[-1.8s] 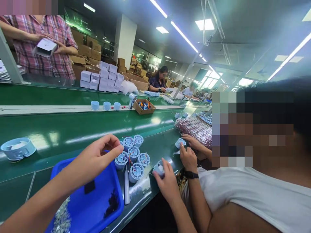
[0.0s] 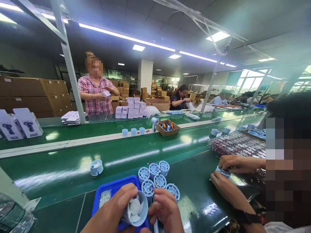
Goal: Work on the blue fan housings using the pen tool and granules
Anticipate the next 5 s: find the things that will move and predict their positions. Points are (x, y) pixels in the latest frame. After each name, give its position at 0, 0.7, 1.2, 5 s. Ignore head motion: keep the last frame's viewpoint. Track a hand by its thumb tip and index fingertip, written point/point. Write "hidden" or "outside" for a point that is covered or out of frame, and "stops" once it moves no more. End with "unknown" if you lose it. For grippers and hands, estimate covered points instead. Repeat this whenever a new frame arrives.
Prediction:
light blue fan housing: (136, 208) (143, 181) (188, 189) (222, 184)
light blue fan housing: (96, 168) (96, 168) (107, 163) (101, 161)
right hand: (197, 197)/(192, 188) (218, 179)/(211, 180) (188, 189)/(188, 175) (171, 225)/(170, 223)

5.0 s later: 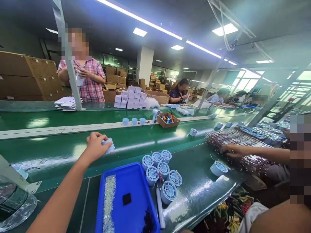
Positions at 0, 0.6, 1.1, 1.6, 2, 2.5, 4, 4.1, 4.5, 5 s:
white pen tool: (160, 207) (168, 214) (145, 217) (128, 215) (132, 214) (157, 206) (161, 202) (160, 201) (152, 197) (149, 187)
left hand: (111, 142)/(108, 143) (113, 138)/(108, 141) (113, 136)/(112, 139) (104, 132)/(105, 134) (103, 131)/(103, 135) (106, 131)/(104, 135) (108, 132)/(108, 136) (108, 131)/(107, 136) stops
right hand: (174, 204)/(172, 202) (200, 162)/(198, 173) (148, 197)/(150, 196) (127, 213)/(124, 214) (122, 208)/(125, 207) (146, 188)/(147, 183) (173, 169)/(151, 168) unknown

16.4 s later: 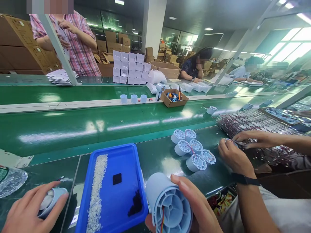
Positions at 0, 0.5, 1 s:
light blue fan housing: (168, 206) (169, 186) (170, 161)
white fan impeller: hidden (91, 219) outside

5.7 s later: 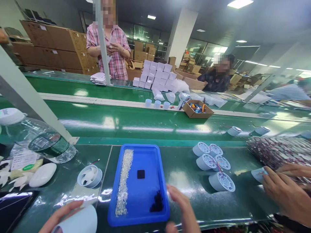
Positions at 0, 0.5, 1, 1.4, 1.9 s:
white pen tool: hidden (169, 192) (174, 172) (153, 180) (140, 172)
light blue fan housing: hidden (62, 210) (74, 201) (72, 207) (73, 208)
white fan impeller: hidden (62, 207) (71, 201) (70, 208) (73, 208)

